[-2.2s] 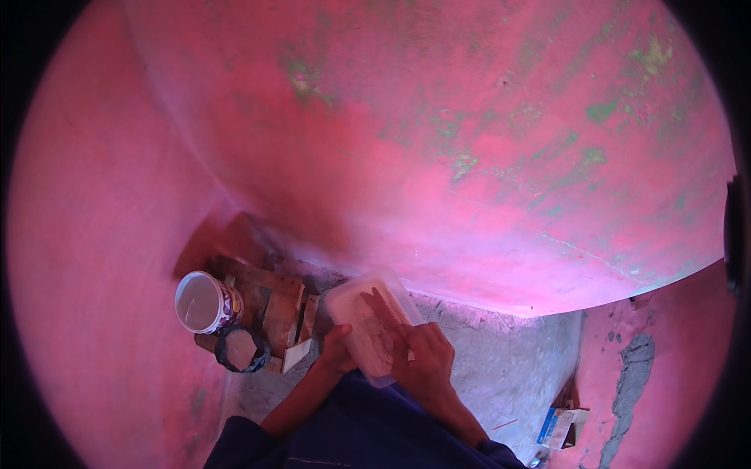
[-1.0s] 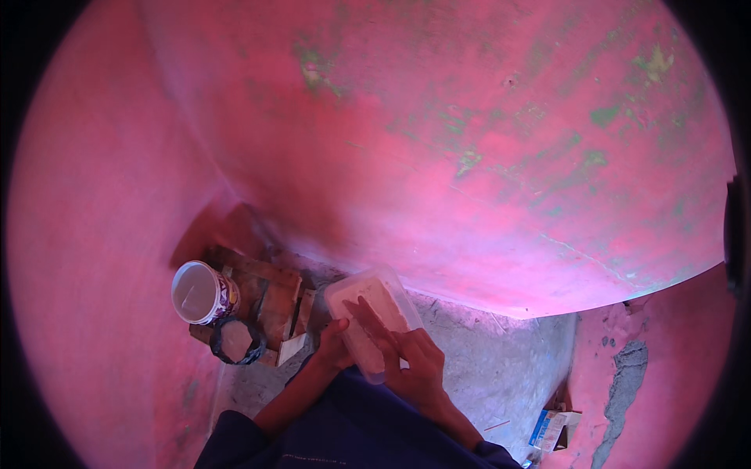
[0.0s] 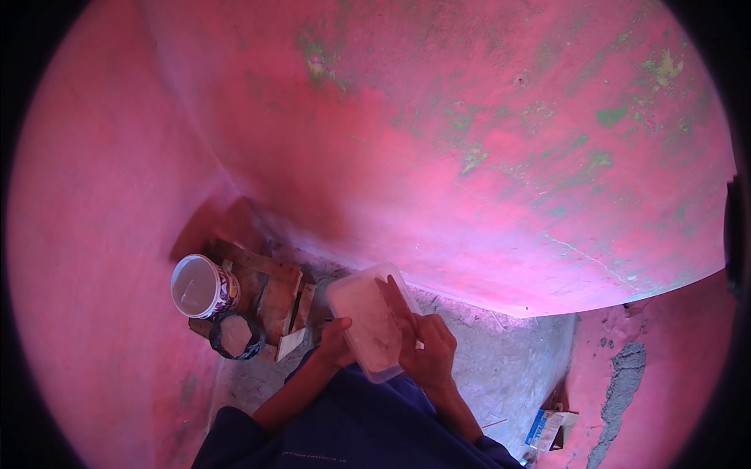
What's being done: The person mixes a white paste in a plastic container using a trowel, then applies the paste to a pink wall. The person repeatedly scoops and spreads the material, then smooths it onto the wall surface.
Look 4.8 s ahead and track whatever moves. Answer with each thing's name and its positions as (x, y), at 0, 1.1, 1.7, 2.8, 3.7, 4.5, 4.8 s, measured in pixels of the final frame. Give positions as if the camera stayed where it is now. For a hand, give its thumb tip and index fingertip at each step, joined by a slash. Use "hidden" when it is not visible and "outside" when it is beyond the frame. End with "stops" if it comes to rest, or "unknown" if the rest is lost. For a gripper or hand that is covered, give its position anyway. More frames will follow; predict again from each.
red plastic scraper: (394, 307) (370, 318) (394, 311) (370, 327) (393, 318) (392, 318) (373, 320)
right hand: (408, 323)/(409, 321) (390, 337)/(394, 342) (408, 324)/(414, 326) (392, 343)/(393, 339) (406, 338)/(413, 339) (406, 336)/(411, 336) (387, 339)/(394, 335)

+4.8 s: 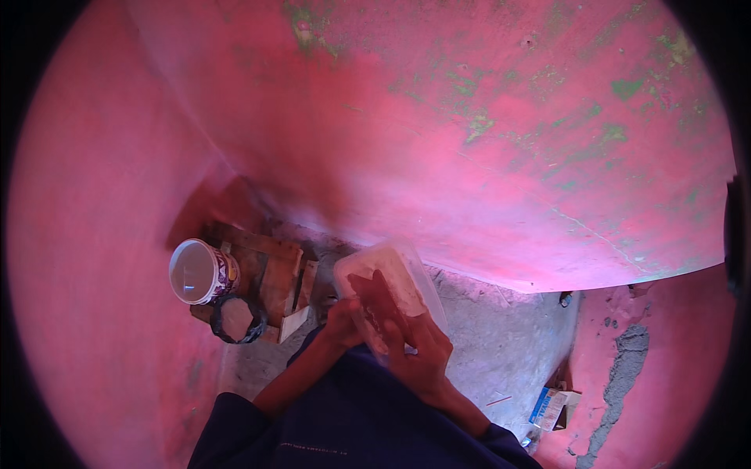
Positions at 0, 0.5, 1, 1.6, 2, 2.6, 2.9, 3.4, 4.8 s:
red plastic scraper: (375, 301) (395, 297) (397, 291) (373, 297) (396, 289) (405, 282) (383, 291) (362, 320) (403, 296)
left hand: (347, 303)/(382, 285) (343, 309)/(377, 280) (351, 308)/(379, 271) stops
right hand: (391, 322)/(398, 318) (416, 320)/(418, 316) (414, 308)/(416, 303) (396, 317)/(398, 314) (415, 309)/(419, 307) (423, 300)/(425, 297) (404, 313)/(404, 308) (385, 335)/(385, 330) (425, 317)/(429, 315)

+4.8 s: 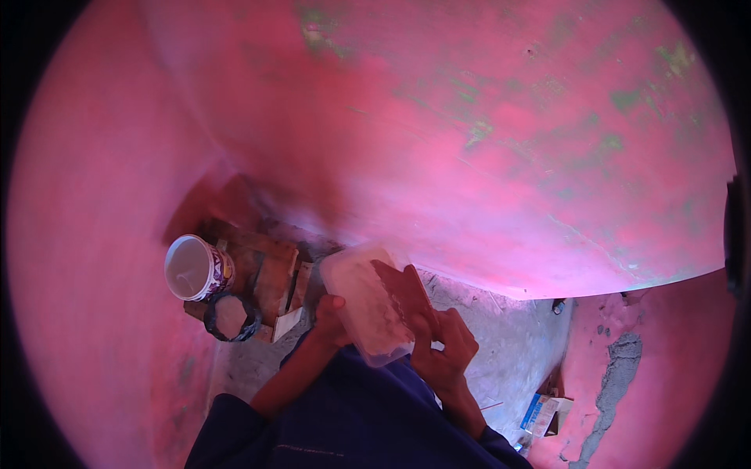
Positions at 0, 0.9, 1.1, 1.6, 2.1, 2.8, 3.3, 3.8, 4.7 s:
red plastic scraper: (401, 294) (386, 300) (377, 300) (399, 290) (393, 292) (396, 302) (399, 295) (395, 295) (420, 290)
right hand: (423, 315)/(426, 314) (401, 318)/(403, 314) (394, 320)/(396, 319) (421, 315)/(422, 309) (418, 312)/(419, 309) (409, 323)/(414, 321) (412, 312)/(417, 318) (417, 318)/(424, 317) (433, 309)/(437, 308)

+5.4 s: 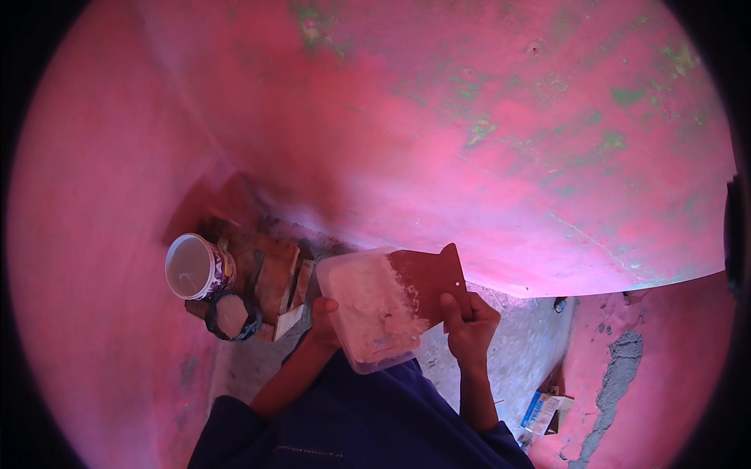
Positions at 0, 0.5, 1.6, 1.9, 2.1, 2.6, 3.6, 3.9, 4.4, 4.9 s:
clear plastic container of paste: (366, 310) (369, 313) (371, 306) (364, 304) (359, 300) (324, 315) (324, 390) (295, 392) (178, 333) (141, 326)
red plastic scraper: (422, 285) (417, 287) (394, 300) (390, 303) (380, 309) (390, 303) (391, 380) (358, 382) (216, 307) (168, 304)
left hand: (331, 301)/(375, 268) (332, 299)/(376, 268) (336, 296)/(374, 269) (327, 293)/(368, 265) (319, 294)/(363, 260) (286, 305)/(346, 278) (282, 385)/(323, 346) (245, 387)/(286, 344) (137, 327)/(178, 289) (113, 313)/(147, 277)
right hand: (446, 296)/(445, 302) (439, 302)/(445, 311) (415, 324)/(423, 324) (414, 325)/(422, 320) (408, 328)/(418, 333) (406, 323)/(415, 342) (409, 397)/(418, 411) (378, 397)/(396, 418) (225, 330)/(245, 358) (176, 324)/(192, 353)

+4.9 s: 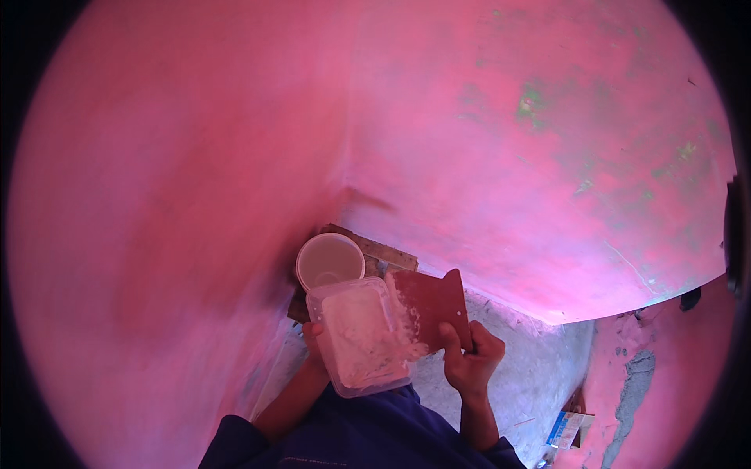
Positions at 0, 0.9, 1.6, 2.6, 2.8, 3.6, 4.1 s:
clear plastic container of paste: (358, 337) (348, 343) (352, 339) (334, 340) (335, 341) (323, 334) (320, 339)
red plastic scraper: (427, 311) (421, 313) (402, 316) (394, 358) (397, 359) (396, 327) (363, 331)
left hand: (316, 325)/(358, 287) (304, 329)/(348, 297) (309, 311)/(353, 302) (293, 309)/(340, 295) (292, 310)/(338, 295) (273, 307)/(320, 285) (274, 315)/(320, 293)
right hand: (446, 325)/(458, 346) (443, 326)/(447, 339) (419, 332)/(419, 328) (437, 354)/(423, 350) (441, 354)/(427, 350) (424, 338)/(421, 320) (388, 324)/(382, 325)

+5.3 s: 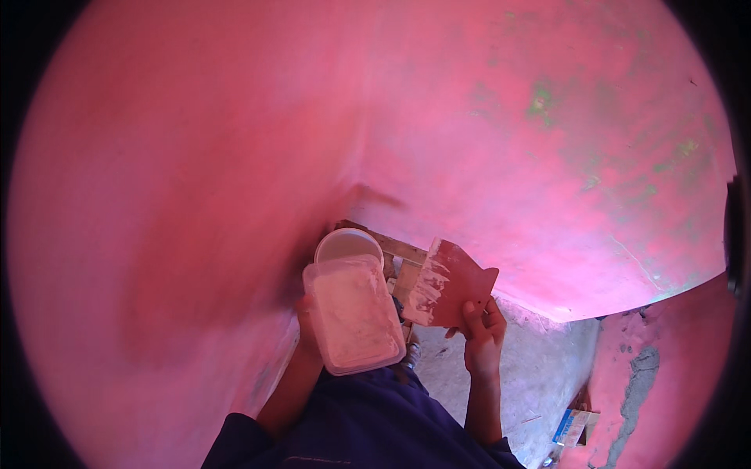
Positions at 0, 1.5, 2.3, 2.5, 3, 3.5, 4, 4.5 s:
clear plastic container of paste: (353, 314) hidden (313, 318) (317, 309) (330, 305) (329, 305) (320, 319) (341, 308)
red plastic scraper: (449, 287) hidden (301, 336) (305, 325) (315, 321) (314, 322) (304, 339) (327, 329)
small clear plastic cup: (352, 275) (352, 275) (348, 263) (347, 257) (335, 253) (342, 255) (351, 263) (356, 259)
right hand: (475, 301)/(469, 295) (356, 313)/(363, 306) (361, 256)/(367, 253) (359, 254)/(367, 251) (346, 263)/(351, 258) (358, 255)/(366, 254) (360, 261)/(368, 258) (333, 334)/(349, 317)

